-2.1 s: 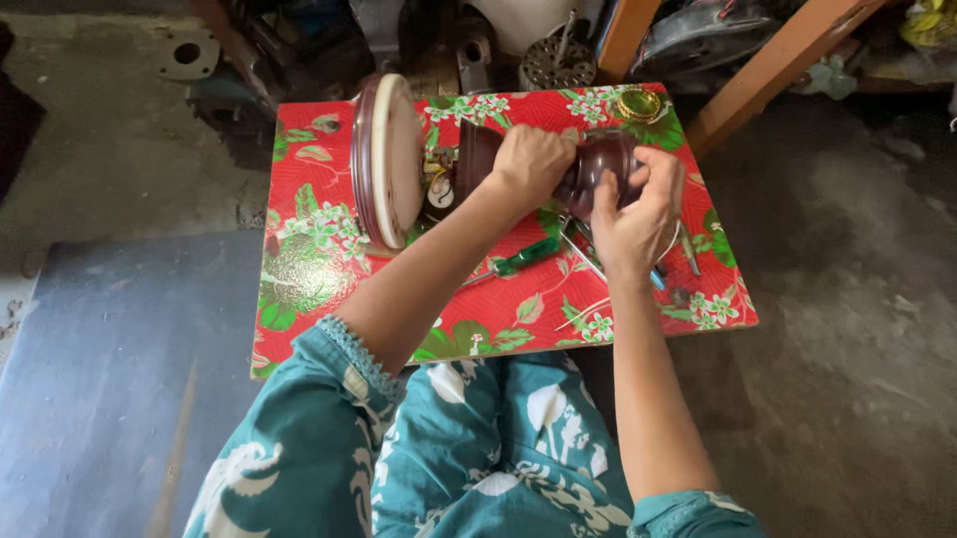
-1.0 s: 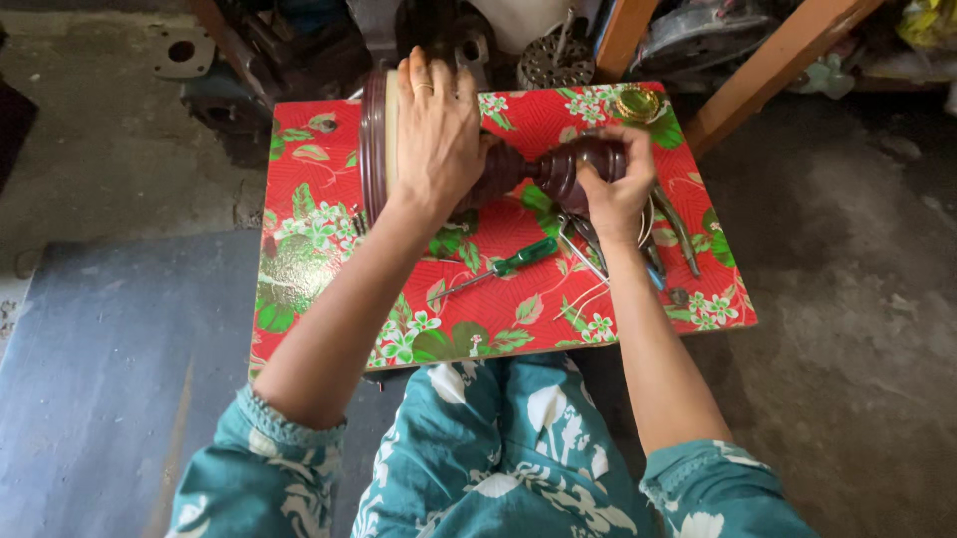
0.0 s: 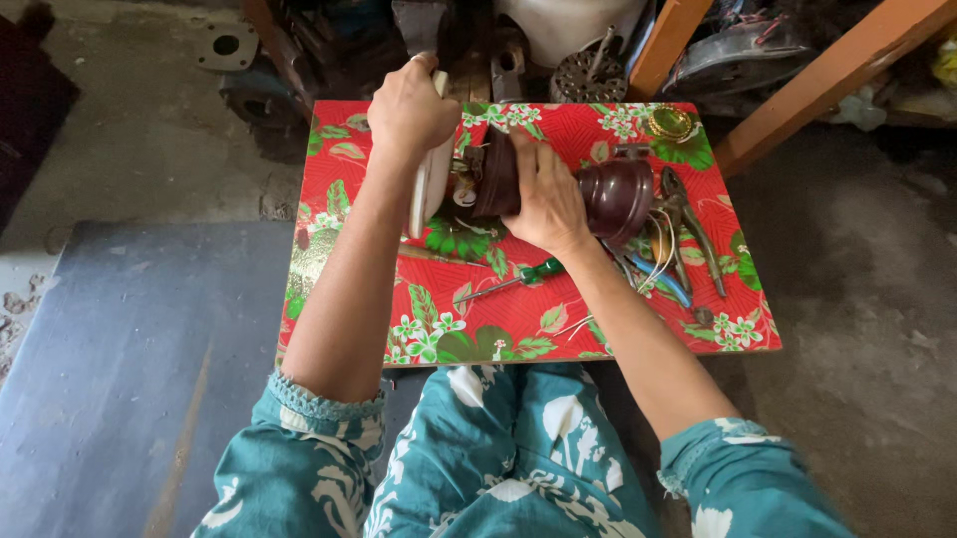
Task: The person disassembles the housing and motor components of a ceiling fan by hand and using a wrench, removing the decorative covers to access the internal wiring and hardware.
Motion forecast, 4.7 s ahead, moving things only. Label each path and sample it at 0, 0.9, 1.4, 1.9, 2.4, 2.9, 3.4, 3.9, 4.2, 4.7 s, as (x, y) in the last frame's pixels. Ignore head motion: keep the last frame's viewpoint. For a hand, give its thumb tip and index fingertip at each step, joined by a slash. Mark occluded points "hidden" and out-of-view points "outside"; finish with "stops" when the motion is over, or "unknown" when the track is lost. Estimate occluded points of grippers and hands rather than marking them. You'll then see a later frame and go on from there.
maroon ceiling fan motor assembly: (498, 176) (484, 169) (473, 165) (478, 160) (472, 163) (449, 173) (443, 170) (441, 163) (440, 157) (440, 154)
left hand: (438, 102)/(428, 57) (442, 83)/(430, 60) (428, 91)/(410, 60) (422, 87)/(406, 57) (428, 96)/(410, 58) (419, 80)/(402, 68) (414, 80)/(398, 45) (550, 250)/(560, 160) (542, 262)/(555, 161) (561, 242)/(538, 145)
right hand: (503, 211)/(517, 127) (578, 259)/(611, 146) (588, 219)/(605, 140) (568, 197)/(590, 115) (539, 184)/(570, 146) (511, 207)/(544, 169) (597, 221)/(593, 214) (587, 247)/(596, 218) (587, 232)/(609, 202) (584, 232)/(607, 201)

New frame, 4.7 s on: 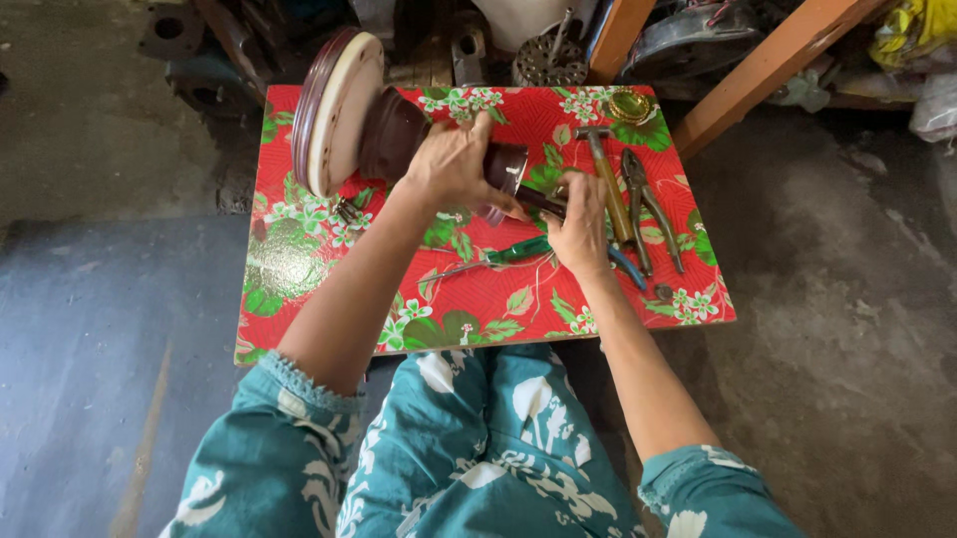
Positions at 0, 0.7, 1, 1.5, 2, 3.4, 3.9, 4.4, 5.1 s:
silver ring wrench: hidden hidden hidden hidden hidden (559, 253) (583, 273) (617, 229) (603, 232)
left hand: (515, 222)/(490, 127) (486, 244)/(487, 142) (488, 246)/(483, 142) (487, 248)/(477, 148) (492, 244)/(468, 150) (486, 243)/(464, 154) stops
right hand: (540, 213)/(560, 182) (533, 206)/(555, 207) (535, 205)/(551, 209) (542, 204)/(552, 209) (548, 205)/(554, 203) (567, 269)/(579, 263) (585, 282)/(591, 275) (628, 238)/(614, 219) (600, 234)/(585, 214)

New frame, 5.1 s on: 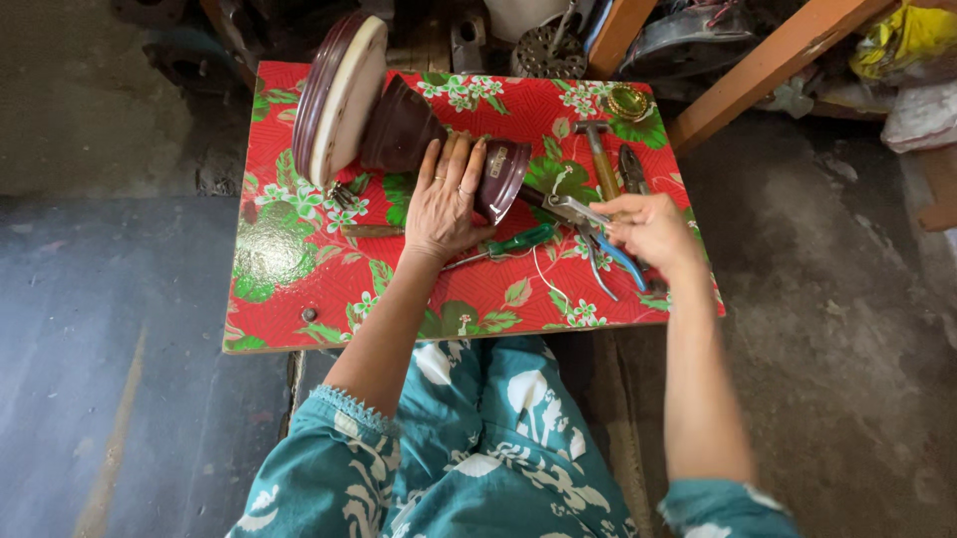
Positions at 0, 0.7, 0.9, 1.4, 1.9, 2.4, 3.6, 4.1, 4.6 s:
silver ring wrench: (616, 227) (580, 123) (545, 124) (537, 125) (512, 138) (497, 156) (532, 168) (605, 141) (596, 149)
right hand: (607, 228)/(594, 207) (560, 159)/(560, 168) (527, 151)/(534, 157) (536, 166)/(537, 151) (504, 203)/(510, 170) (487, 257)/(470, 180) (512, 175)/(512, 171) (609, 119)/(600, 120) (606, 116)/(594, 135)

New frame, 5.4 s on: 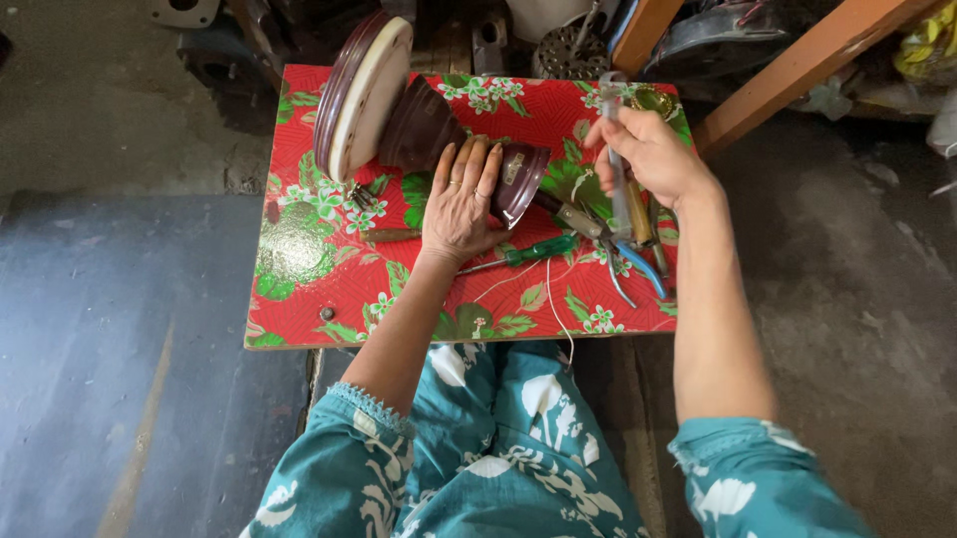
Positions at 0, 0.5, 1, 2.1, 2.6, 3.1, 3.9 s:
silver ring wrench: (616, 158) (645, 133) (640, 135) (552, 123) (652, 150) (581, 135) (660, 171)
right hand: (606, 128)/(593, 145) (608, 163)/(598, 170) (612, 165)/(603, 170) (542, 161)/(554, 165) (611, 189)/(618, 174) (564, 173)/(568, 180) (614, 201)/(622, 186)

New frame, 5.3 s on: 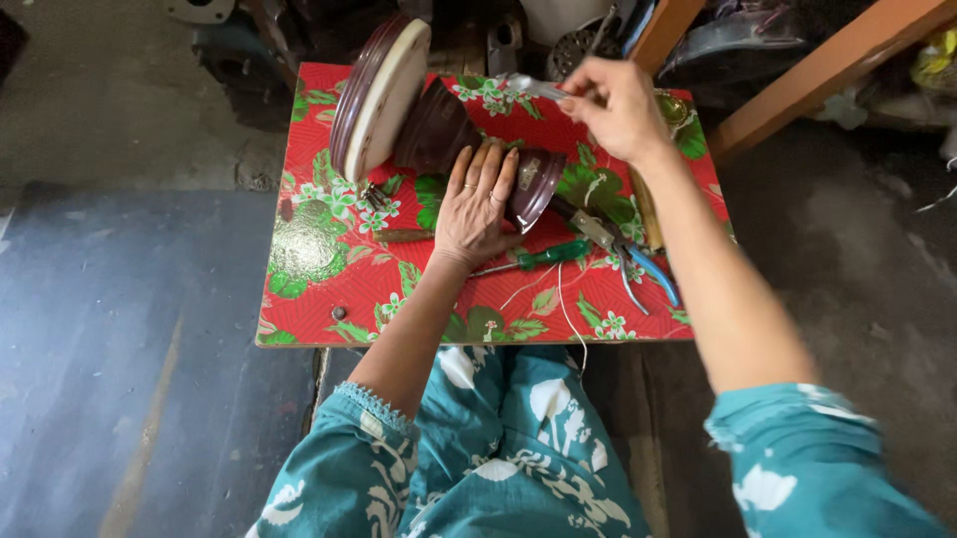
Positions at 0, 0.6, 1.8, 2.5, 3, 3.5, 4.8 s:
silver ring wrench: (576, 99) (568, 183) stops
right hand: (563, 105)/(566, 102) (582, 198)/(593, 192) (580, 204)/(589, 199) (575, 198)/(585, 197) (574, 199)/(588, 200) (573, 199)/(588, 200) (569, 208)/(578, 199)

